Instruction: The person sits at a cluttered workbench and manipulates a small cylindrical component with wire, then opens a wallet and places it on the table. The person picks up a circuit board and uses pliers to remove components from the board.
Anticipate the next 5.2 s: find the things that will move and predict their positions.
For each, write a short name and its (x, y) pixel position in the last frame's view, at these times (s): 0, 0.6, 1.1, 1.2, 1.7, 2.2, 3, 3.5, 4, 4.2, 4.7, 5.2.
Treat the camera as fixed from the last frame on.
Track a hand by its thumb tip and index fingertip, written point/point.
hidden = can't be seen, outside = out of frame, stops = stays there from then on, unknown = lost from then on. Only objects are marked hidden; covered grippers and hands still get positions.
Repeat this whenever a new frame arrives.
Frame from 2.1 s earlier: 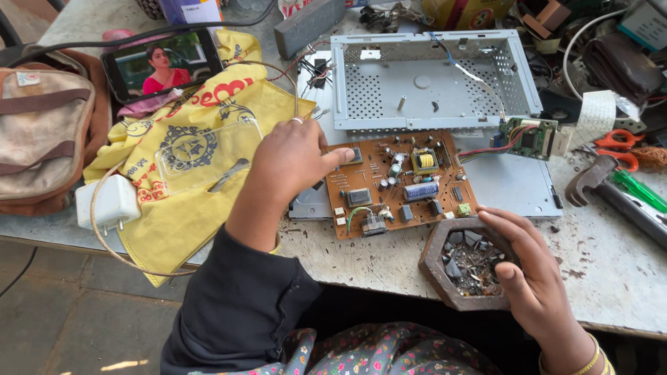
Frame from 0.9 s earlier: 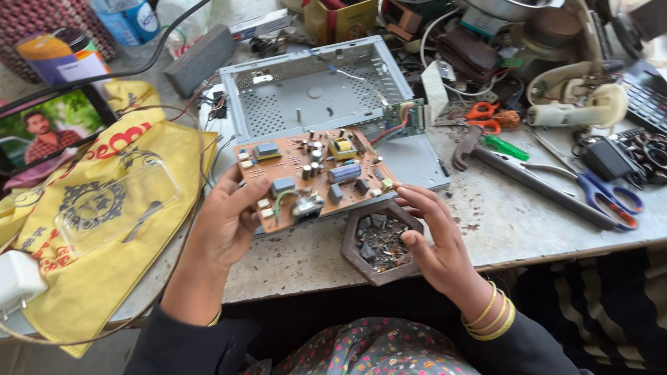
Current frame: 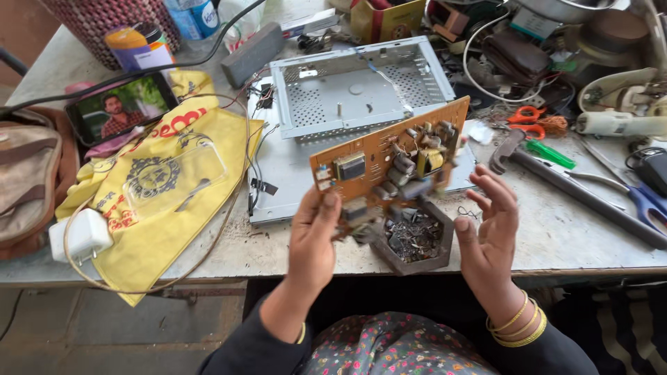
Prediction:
brown circuit board: (391, 169) (368, 166) (371, 175) (372, 177) (374, 180) stops
claw hammer: (568, 187) (548, 169) (547, 162) (556, 160) (583, 183) (577, 195) (574, 191) (555, 207) (565, 208) stops
metal long-nose pliers: (578, 177) (578, 177) (578, 177) (578, 177) (578, 177) (578, 177) (578, 177) (578, 177) (578, 177) (563, 178) (528, 195) (439, 238)
left hand: (324, 196)/(334, 178) (357, 211)/(334, 181) (347, 205)/(334, 180) (347, 205)/(333, 180) (336, 199)/(333, 177) (343, 207)/(333, 183) (333, 199)/(326, 174) (331, 196)/(327, 174) (334, 193)/(330, 171) (335, 192)/(332, 170) (328, 189)/(329, 169) (328, 191)/(328, 170)
right hand: (457, 216)/(483, 177) (575, 194)/(588, 182) (581, 185)/(592, 177) (591, 185)/(600, 173) (592, 211)/(591, 193) (579, 225)/(579, 211) (575, 225)/(588, 195) (578, 214)/(578, 199) (596, 181)/(598, 170) (593, 176)/(601, 172) (610, 187)/(609, 178) (509, 232)/(503, 191)

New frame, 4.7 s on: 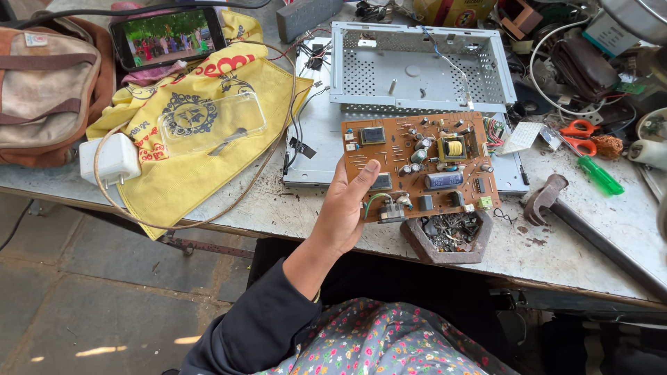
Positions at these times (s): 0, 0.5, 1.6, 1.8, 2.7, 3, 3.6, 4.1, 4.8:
metal long-nose pliers: (601, 203) (526, 223) (449, 211) (455, 212) (489, 200) (478, 193) (490, 204) (484, 193) (478, 179)
left hand: (372, 164)/(373, 145) (371, 166)/(372, 146) (383, 181)/(374, 150) (384, 183)/(374, 153) (386, 190)/(372, 158) (386, 189)/(372, 158) stops
right hand: (640, 222)/(642, 212) (543, 243)/(545, 202) (454, 268)/(476, 195) (481, 266)/(491, 204) (512, 219)/(480, 189) (499, 209)/(468, 174) (480, 245)/(485, 217) (468, 253)/(475, 190) (498, 222)/(474, 176)

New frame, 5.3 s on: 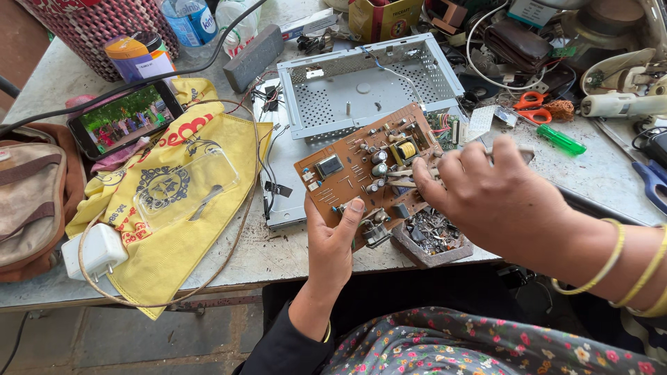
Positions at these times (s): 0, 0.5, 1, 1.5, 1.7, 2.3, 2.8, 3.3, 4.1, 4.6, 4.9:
metal long-nose pliers: (415, 177) (424, 185) (430, 180) (434, 189) (435, 189) (444, 196) (422, 201) (428, 200) (504, 166) (525, 161) (456, 229)
right hand: (458, 192)/(425, 154) (448, 200)/(456, 187) (450, 203)/(439, 171) (472, 194)/(430, 164) (476, 190)/(428, 164) (473, 198)/(435, 181) (447, 212)/(433, 182) (442, 227)/(443, 196) (496, 187)/(500, 187) (534, 185)/(518, 188) (490, 232)/(446, 235)

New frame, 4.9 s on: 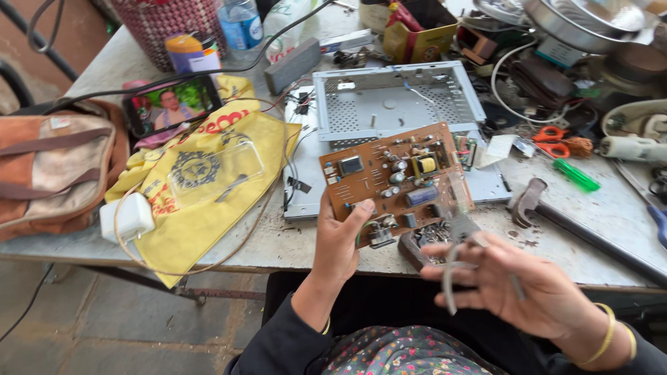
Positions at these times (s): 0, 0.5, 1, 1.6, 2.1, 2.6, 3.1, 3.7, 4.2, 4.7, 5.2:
metal long-nose pliers: (464, 237) (439, 235) (447, 231) (452, 228) (443, 232) (449, 232) (463, 225) (458, 229) (446, 223) (450, 220) (453, 234)
left hand: (367, 204)/(354, 178) (369, 212)/(358, 187) (370, 219)/(363, 194) (371, 223)/(366, 198) (370, 224)/(363, 200) (371, 226)/(367, 201) (375, 229)/(370, 203) (365, 220)/(367, 215) (355, 214)/(359, 208) (353, 208)/(357, 200) (363, 215)/(365, 209)
right hand: (496, 244)/(453, 243) (475, 243)/(438, 248) (483, 239)/(452, 246) (490, 233)/(463, 241) (474, 228)/(450, 239) (484, 233)/(455, 244) (493, 221)/(473, 241) (478, 236)/(469, 247) (455, 251)/(466, 237) (468, 226)/(465, 237) (465, 260)/(474, 251)

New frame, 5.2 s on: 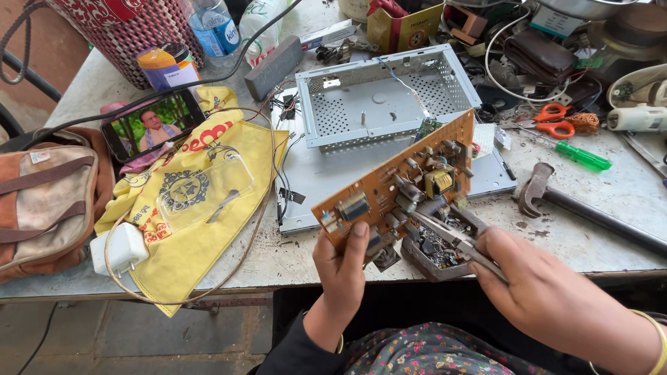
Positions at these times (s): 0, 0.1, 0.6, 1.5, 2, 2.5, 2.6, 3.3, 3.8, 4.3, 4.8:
brown circuit board: (398, 187) (394, 184) (397, 185) (395, 182) (391, 208) (354, 184) (357, 186) (347, 189) (342, 192) (375, 188) (447, 199)
metal long-nose pliers: (454, 240) (451, 226) (437, 244) (398, 254) (424, 276) (471, 245) (466, 247) (452, 221) stops
left hand: (358, 226)/(360, 218) (356, 224)/(357, 217) (349, 219)/(351, 209) (341, 216)/(342, 205) (342, 230)/(344, 221) (301, 206)/(306, 189) (301, 205)/(306, 188) (308, 207)/(310, 187) (313, 216)/(315, 195) (368, 247)/(350, 216) (452, 281)/(478, 254)
right hand: (470, 267)/(478, 255) (475, 267)/(487, 253) (470, 259)/(461, 274) (404, 275)/(393, 275) (440, 310)/(430, 308) (491, 271)/(469, 257) (490, 272)/(468, 257) (389, 216)/(394, 196) (361, 203)/(361, 190) (396, 211)/(394, 192) (433, 204)/(433, 188)

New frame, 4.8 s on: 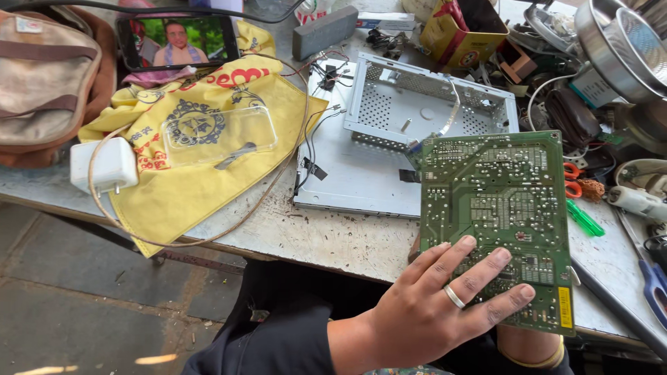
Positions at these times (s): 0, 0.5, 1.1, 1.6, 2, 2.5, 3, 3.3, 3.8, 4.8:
brown circuit board: (495, 229) (464, 199) (419, 193) (405, 183) (406, 182) (398, 191) (413, 200) (422, 213) (418, 201) (406, 192)
metal long-nose pliers: (574, 275) (574, 275) (574, 275) (574, 275) (540, 238) (574, 242) (536, 296) (491, 272) (486, 266) (473, 229)
left hand: (487, 312)/(527, 294) (434, 256)/(436, 223) (385, 228)/(390, 207) (361, 208)/(367, 196) (350, 201)/(354, 202) (342, 197)/(361, 192) (379, 223)/(388, 209) (392, 240)/(395, 224) (399, 249)/(405, 227) (382, 213)/(388, 200)
right hand: (468, 228)/(472, 213) (459, 230)/(470, 219) (429, 217)/(437, 208) (474, 220)/(481, 208) (555, 266)/(568, 251) (589, 259)/(594, 259) (528, 292)/(535, 263) (499, 292)/(497, 272) (496, 302)/(502, 266) (476, 217)/(474, 206)

